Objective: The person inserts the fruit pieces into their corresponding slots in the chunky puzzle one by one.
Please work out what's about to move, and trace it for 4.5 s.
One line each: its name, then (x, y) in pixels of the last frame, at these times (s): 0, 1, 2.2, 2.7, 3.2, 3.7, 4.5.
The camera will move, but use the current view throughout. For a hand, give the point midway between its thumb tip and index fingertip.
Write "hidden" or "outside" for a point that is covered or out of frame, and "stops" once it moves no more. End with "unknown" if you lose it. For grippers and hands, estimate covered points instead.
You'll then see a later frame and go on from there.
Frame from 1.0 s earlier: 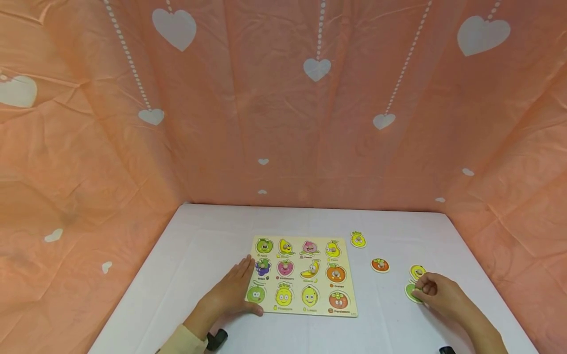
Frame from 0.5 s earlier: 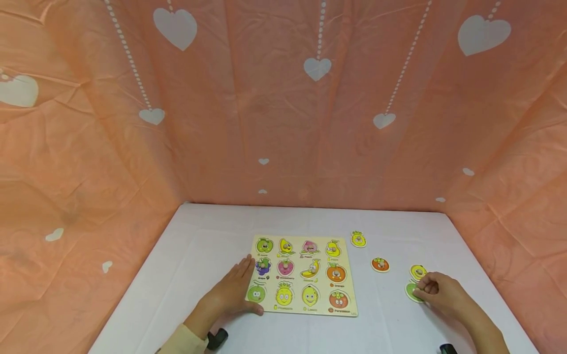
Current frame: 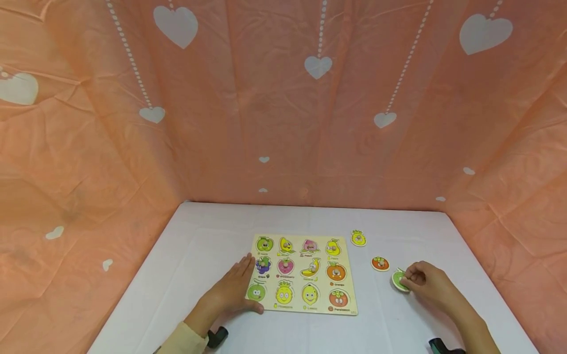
green melon puzzle piece: (401, 281) (358, 265) (307, 273) (290, 279) (277, 283) (266, 287) (258, 290)
right hand: (401, 281) (355, 266) (304, 274) (288, 279) (273, 282) (264, 286) (257, 289)

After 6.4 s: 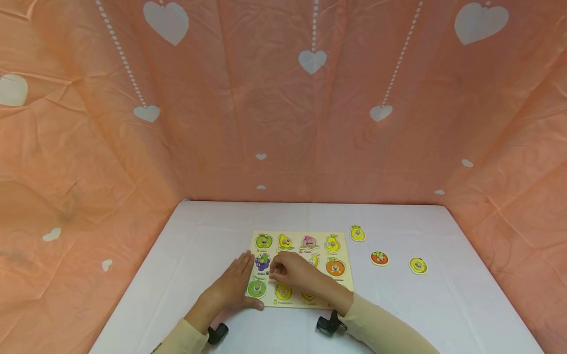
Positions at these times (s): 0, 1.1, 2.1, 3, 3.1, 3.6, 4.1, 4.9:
right hand: (267, 277) (301, 260) (335, 244) (354, 231) stops

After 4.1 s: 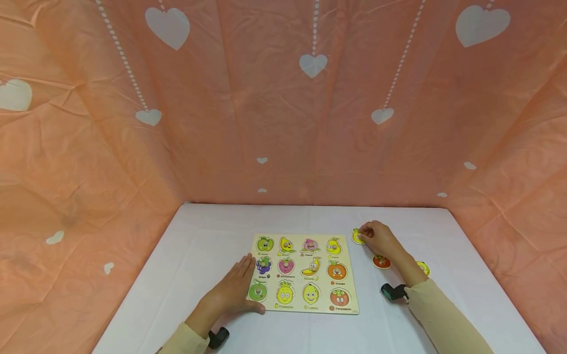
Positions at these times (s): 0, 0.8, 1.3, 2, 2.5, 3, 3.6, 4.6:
yellow pineapple puzzle piece: (360, 236) (359, 238) (355, 238) (337, 247) (326, 255) (315, 265) (301, 276) (287, 290)
right hand: (357, 236) (356, 238) (353, 237) (336, 246) (323, 255) (311, 265) (298, 277) (284, 290)

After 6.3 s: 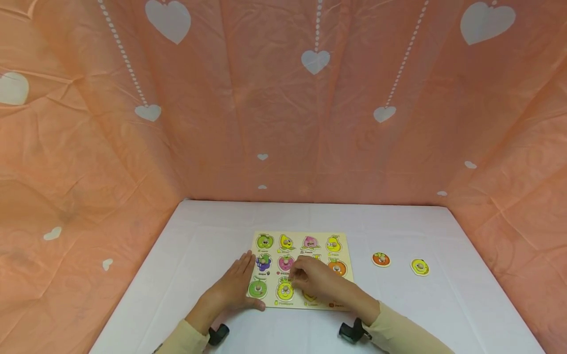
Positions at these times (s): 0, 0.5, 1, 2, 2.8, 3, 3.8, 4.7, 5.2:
right hand: (288, 283) (301, 272) (321, 267) (364, 257) (402, 255) (408, 256) (416, 262) stops

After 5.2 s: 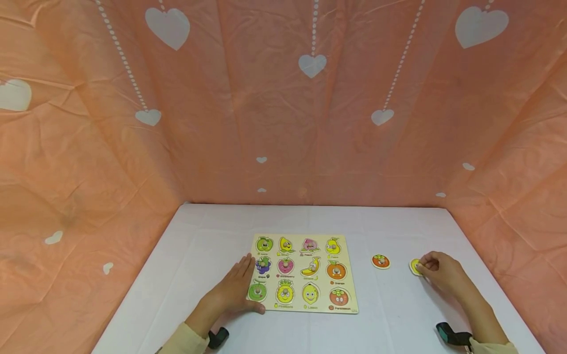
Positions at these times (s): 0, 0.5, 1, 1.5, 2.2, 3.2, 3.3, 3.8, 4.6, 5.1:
yellow lemon puzzle piece: (417, 266) (402, 261) (383, 261) (366, 265) (343, 272) (319, 286) (317, 287) (312, 292) stops
right hand: (416, 267) (400, 262) (381, 262) (363, 266) (340, 272) (315, 287) (313, 288) (307, 294) stops

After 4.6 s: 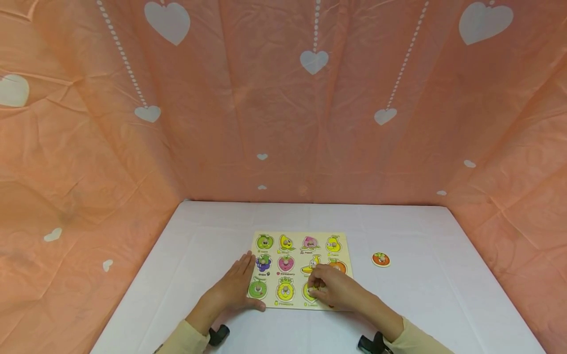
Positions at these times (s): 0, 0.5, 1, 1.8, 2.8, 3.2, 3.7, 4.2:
right hand: (306, 293) (306, 292) (311, 292) (338, 278) (373, 260) (378, 260) stops

